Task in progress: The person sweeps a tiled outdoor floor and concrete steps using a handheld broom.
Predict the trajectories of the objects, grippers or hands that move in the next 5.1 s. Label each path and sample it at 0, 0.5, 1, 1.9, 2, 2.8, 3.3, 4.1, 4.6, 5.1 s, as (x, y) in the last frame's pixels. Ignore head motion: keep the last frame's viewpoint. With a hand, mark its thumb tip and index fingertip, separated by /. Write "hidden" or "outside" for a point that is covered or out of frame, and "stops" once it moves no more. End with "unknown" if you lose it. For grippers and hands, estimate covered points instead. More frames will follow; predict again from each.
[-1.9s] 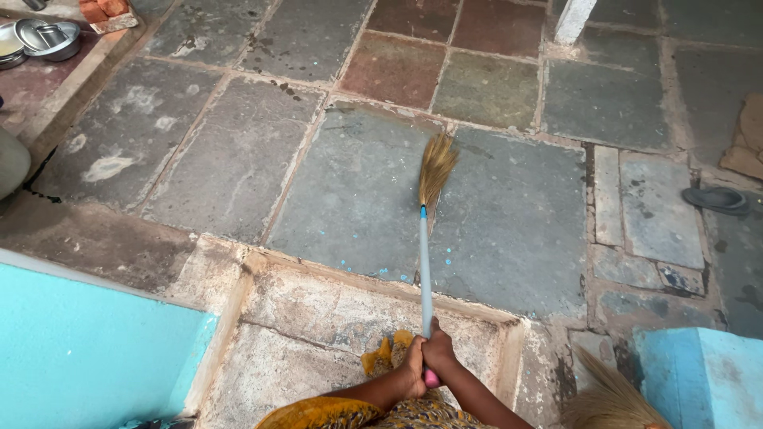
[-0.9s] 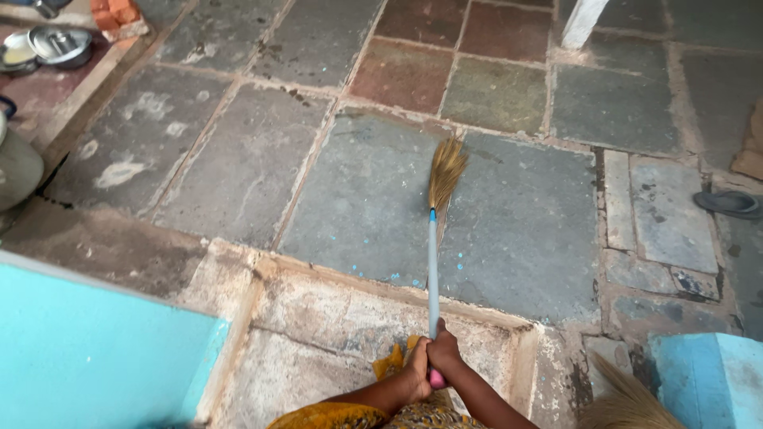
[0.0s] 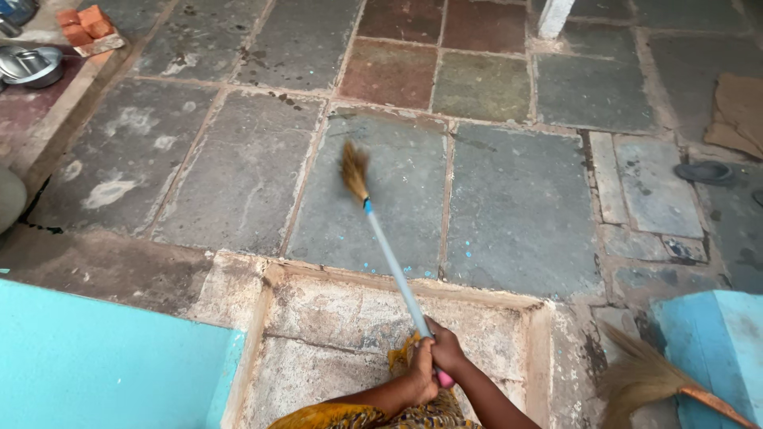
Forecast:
grass broom with grey handle and pink tip: (385, 245) (519, 270) (433, 256) (404, 266) (389, 262) (357, 269) (465, 279) (444, 260) (397, 269) (419, 278)
left hand: (430, 338)/(442, 350) (467, 350)/(479, 361) (449, 353)/(460, 366) (447, 358)/(458, 376) (449, 354)/(457, 372) (423, 347)/(440, 359) (449, 354)/(463, 366) (458, 363)/(460, 378) (449, 364)/(449, 381) (430, 360)/(445, 379)
right hand: (422, 341)/(424, 314) (468, 354)/(490, 338) (447, 352)/(453, 327) (442, 362)/(439, 336) (441, 365)/(438, 334) (416, 348)/(409, 327) (454, 360)/(463, 339) (456, 369)/(461, 338) (441, 372)/(438, 339) (433, 364)/(437, 337)

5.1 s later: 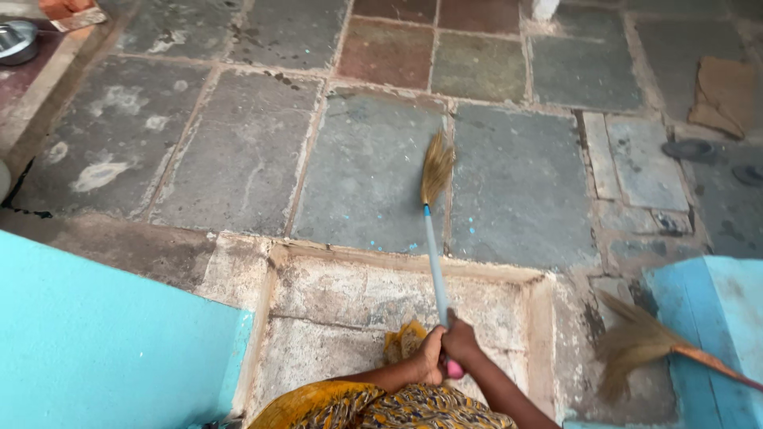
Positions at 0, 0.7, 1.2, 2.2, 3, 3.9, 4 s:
grass broom with grey handle and pink tip: (433, 247) (426, 240) (431, 245) (448, 239) stops
left hand: (446, 325)/(460, 342) (444, 328)/(459, 343) (450, 336)/(463, 349) (481, 333)/(484, 341) (484, 348)/(480, 353) (476, 347)/(472, 348) (475, 346)/(471, 348)
right hand: (449, 328)/(451, 303) (448, 326)/(450, 306) (456, 335)/(457, 315) (485, 327)/(481, 310) (482, 344)/(481, 321) (471, 344)/(476, 320) (472, 344)/(476, 320)

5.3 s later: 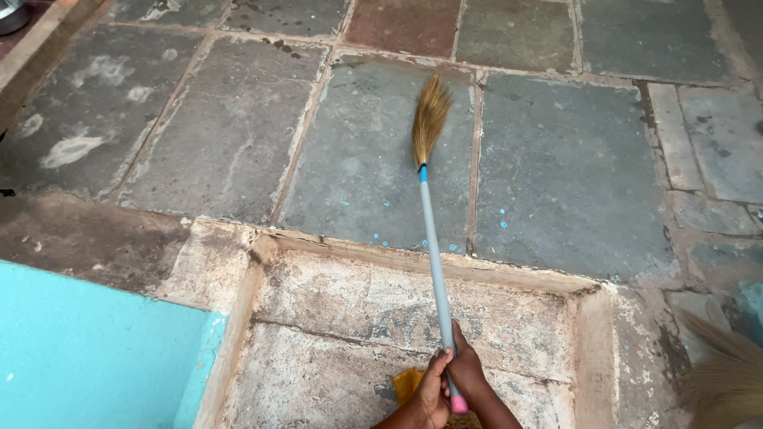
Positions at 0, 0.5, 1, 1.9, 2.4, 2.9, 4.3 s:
grass broom with grey handle and pink tip: (430, 232) (421, 246) (408, 268) (395, 296) (398, 291) (411, 308) (596, 320)
left hand: (448, 351)/(450, 355) (437, 358)/(436, 355) (408, 375)/(423, 378) (402, 399)/(411, 423) (387, 387)/(411, 393) (422, 404)/(429, 420) outside
right hand: (447, 354)/(453, 322) (430, 363)/(425, 354) (412, 382)/(404, 371) (403, 402)/(392, 399) (399, 394)/(396, 399) (421, 412)/(412, 412) outside/(577, 409)

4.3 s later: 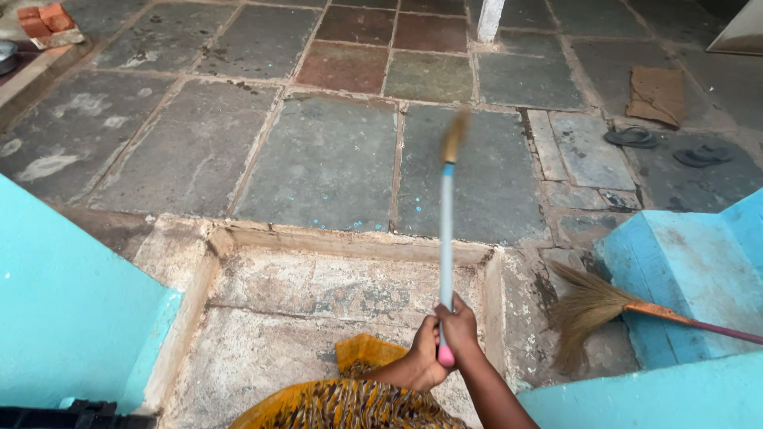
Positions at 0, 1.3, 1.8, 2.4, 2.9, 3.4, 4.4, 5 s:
grass broom with grey handle and pink tip: (447, 226) (450, 264) (461, 238) (444, 273) (380, 251) (346, 251) (267, 249) (284, 251)
left hand: (438, 317)/(448, 327) (441, 354)/(463, 360) (448, 347)/(469, 355) (426, 360)/(447, 364) (393, 349)/(414, 352) (368, 336)/(390, 337) (307, 334)/(330, 331) (302, 333)/(325, 331)
right hand: (437, 308)/(442, 295) (442, 345)/(445, 335) (454, 339)/(467, 320) (430, 354)/(443, 337) (396, 344)/(407, 321) (369, 334)/(376, 311) (297, 327)/(308, 304) (295, 329)/(312, 306)

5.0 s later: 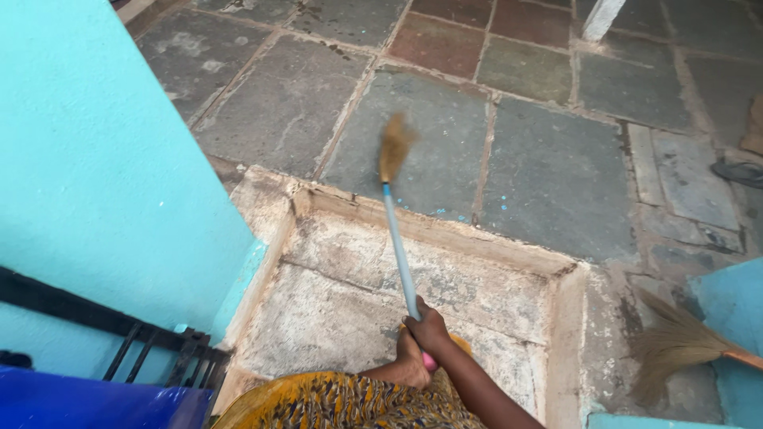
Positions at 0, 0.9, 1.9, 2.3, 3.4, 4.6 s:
grass broom with grey handle and pink tip: (397, 237) (394, 244) (476, 270) (509, 275) (550, 291) (576, 250)
left hand: (406, 322)/(427, 323) (415, 332)/(435, 334) (464, 362)/(483, 380) (470, 366)/(490, 379) (458, 420)/(442, 395) (548, 347)/(562, 370)
right hand: (407, 318)/(420, 297) (409, 331)/(421, 310) (470, 363)/(479, 346) (478, 364)/(498, 351) (528, 380)/(543, 366) (548, 356)/(565, 331)

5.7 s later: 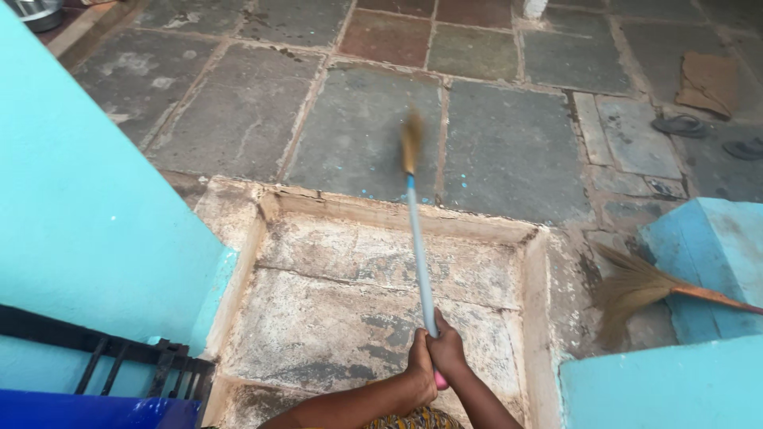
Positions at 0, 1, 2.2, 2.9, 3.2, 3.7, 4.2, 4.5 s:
grass broom with grey handle and pink tip: (417, 236) (420, 251) (359, 246) (399, 257) (361, 246) (490, 266) (430, 258) (353, 264)
left hand: (420, 329)/(441, 342) (417, 334)/(438, 342) (409, 337)/(434, 356) (414, 346)/(438, 357) (402, 336)/(434, 349) (466, 352)/(481, 373) (429, 358)/(447, 368) (402, 347)/(428, 349)
right hand: (426, 335)/(438, 309) (421, 338)/(433, 314) (400, 339)/(405, 311) (411, 353)/(423, 327) (403, 343)/(407, 313) (468, 359)/(490, 342) (433, 358)/(445, 325) (403, 354)/(404, 323)

